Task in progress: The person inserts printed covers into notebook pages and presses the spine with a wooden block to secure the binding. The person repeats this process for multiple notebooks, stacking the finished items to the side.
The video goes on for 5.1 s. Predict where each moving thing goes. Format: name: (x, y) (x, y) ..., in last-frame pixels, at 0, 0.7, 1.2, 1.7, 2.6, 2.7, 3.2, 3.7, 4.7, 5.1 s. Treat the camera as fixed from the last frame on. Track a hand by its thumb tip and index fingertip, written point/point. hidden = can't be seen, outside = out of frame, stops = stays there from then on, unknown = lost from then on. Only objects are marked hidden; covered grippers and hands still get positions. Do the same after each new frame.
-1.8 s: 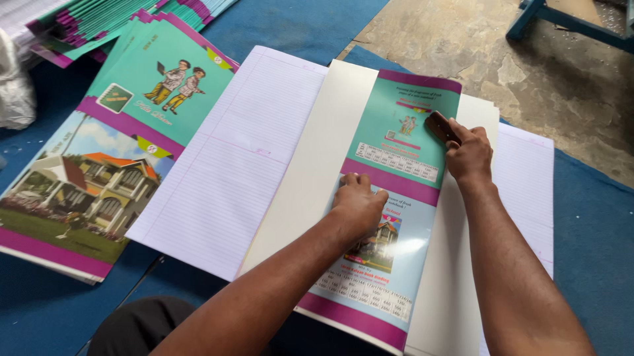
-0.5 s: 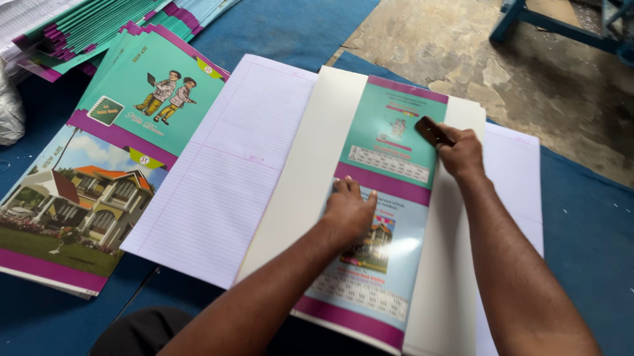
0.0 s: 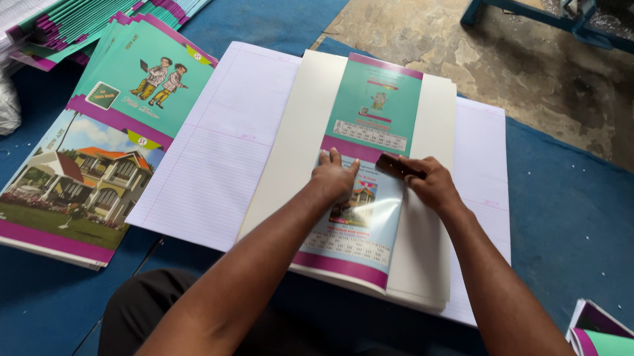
brown wooden block: (398, 166) (403, 327) (416, 355) (543, 336) (531, 318) (507, 348) stops
teal and purple printed cover sheet: (364, 154) (366, 159) (367, 160) (362, 162) (349, 144) (344, 136) (287, 119) (227, 124) (214, 138) (219, 137)
teal and purple printed cover sheet: (302, 148) (302, 148) (302, 148) (302, 148) (302, 148) (302, 148) (302, 148) (302, 148) (302, 148) (359, 171)
left hand: (344, 205)/(359, 158) (344, 207)/(360, 159) (345, 204)/(359, 159) (401, 214)/(379, 173) (381, 165)/(353, 136) (364, 158)/(344, 132) (251, 113)/(242, 101) (171, 134)/(169, 116) (241, 184)/(224, 155) (251, 178)/(235, 152)
right hand: (408, 180)/(401, 158) (399, 262)/(379, 244) (401, 289)/(382, 278) (464, 239)/(460, 217) (453, 222)/(459, 217) (446, 220)/(458, 213) (435, 230)/(450, 223) (437, 231)/(448, 225) (423, 229)/(447, 222) (431, 226)/(458, 217)

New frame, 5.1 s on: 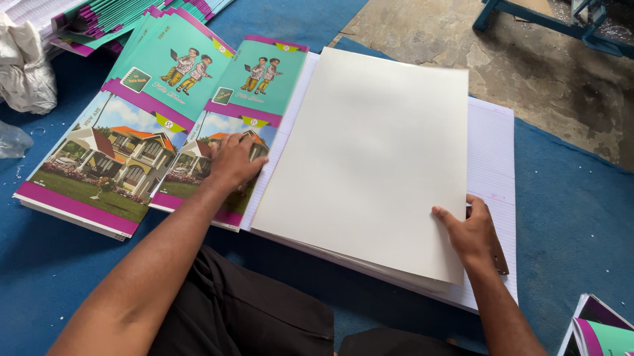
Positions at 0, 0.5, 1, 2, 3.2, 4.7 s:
teal and purple printed cover sheet: (369, 158) (376, 154) (396, 166) (412, 169) (370, 128) (366, 139)
left hand: (266, 160)/(252, 136) (291, 137)/(281, 141) (309, 163)/(304, 157) (309, 160)/(311, 158) (334, 154)/(318, 163) (314, 159)/(315, 159)
right hand: (436, 209)/(462, 203) (455, 205)/(462, 192) (487, 208)/(493, 196) (410, 172)/(407, 139) (362, 147)/(385, 115) (350, 158)/(374, 131)

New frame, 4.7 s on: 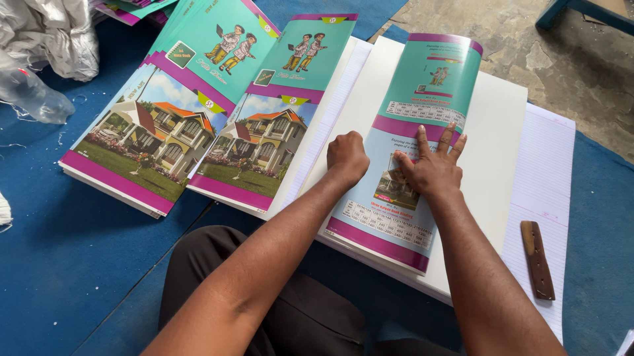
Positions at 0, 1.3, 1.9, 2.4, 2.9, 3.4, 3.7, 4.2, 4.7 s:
brown wooden block: (537, 259) (537, 259) (537, 259) (537, 259) (544, 243) (465, 171) (451, 178) (460, 131) (464, 95)
left hand: (355, 153)/(356, 153) (390, 188)/(400, 130) (390, 186)/(402, 128) (388, 186)/(404, 132) (389, 189)/(404, 133) (391, 188)/(404, 134) (388, 190)/(403, 134) (389, 185)/(405, 133) (388, 194)/(404, 132)
right hand: (394, 155)/(422, 129) (411, 148)/(427, 120) (423, 148)/(430, 128) (511, 204)/(522, 196) (528, 241)/(537, 237) (460, 185)/(459, 162) (448, 195)/(444, 171) (459, 150)/(458, 130) (467, 116)/(469, 96)

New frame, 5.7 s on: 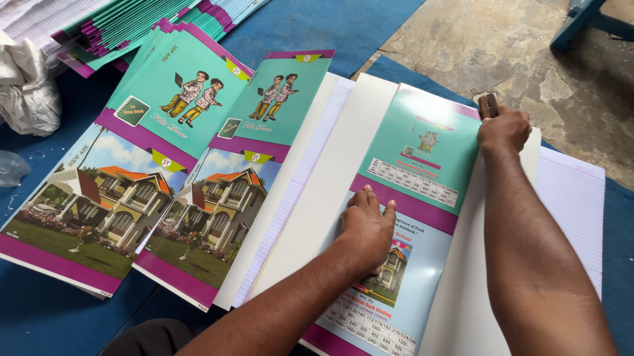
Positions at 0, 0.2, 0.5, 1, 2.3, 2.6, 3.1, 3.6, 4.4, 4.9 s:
brown wooden block: (488, 108) (484, 112) (472, 138) (457, 187) outside outside outside outside hidden hidden
teal and purple printed cover sheet: (402, 208) (401, 209) (402, 209) (403, 210) (402, 212) (403, 212) (399, 220) (395, 229) (365, 182) (282, 163)
left hand: (371, 276)/(390, 198) (371, 275)/(388, 198) (367, 273)/(390, 195) (372, 273)/(391, 193) (368, 263)/(391, 192) (371, 260)/(386, 200) (425, 276)/(408, 230) (430, 289)/(408, 235) (363, 177)/(350, 157) (221, 153)/(230, 142)
right hand: (487, 121)/(497, 107) (483, 125)/(497, 107) (475, 147)/(482, 126) (457, 187)/(460, 165) outside/(405, 347) outside (501, 353)/(492, 318) outside/(566, 334) (501, 333)/(520, 307) (492, 344)/(507, 315)

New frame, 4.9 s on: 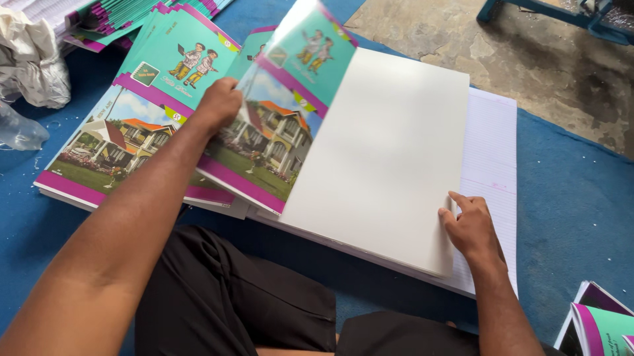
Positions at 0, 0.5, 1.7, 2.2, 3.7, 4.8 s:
teal and purple printed cover sheet: (284, 99) (248, 110) stops
teal and purple printed cover sheet: (376, 158) (376, 158) (376, 158) (385, 150) (411, 159) (407, 121)
left hand: (237, 92)/(242, 88) (197, 120)/(198, 105) (307, 160)/(292, 136) (309, 153)/(291, 127) (335, 156)/(327, 153) (357, 129)/(334, 152)
right hand: (443, 213)/(452, 196) (443, 210)/(453, 196) (434, 202)/(467, 201) (460, 192)/(468, 183) (522, 183)/(527, 171) (381, 156)/(377, 130)

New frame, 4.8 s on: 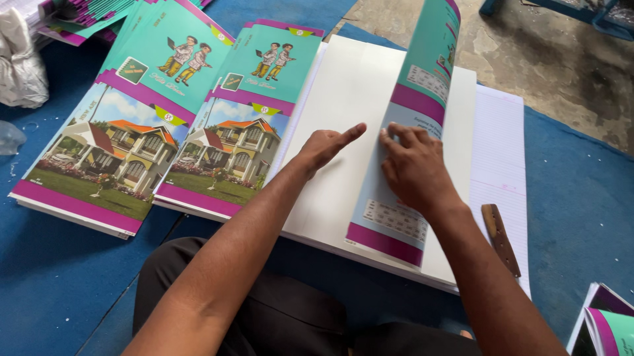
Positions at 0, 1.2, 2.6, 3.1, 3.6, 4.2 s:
teal and purple printed cover sheet: (416, 124) (380, 126) (384, 133) stops
left hand: (362, 131)/(337, 155) (346, 143)/(326, 138) (357, 147)/(359, 144) (374, 186)/(380, 134) stops
right hand: (390, 161)/(385, 134) (373, 137)/(394, 109) (366, 142)/(386, 115) (381, 143)/(399, 113) (379, 145)/(397, 118) (416, 144)/(420, 127)

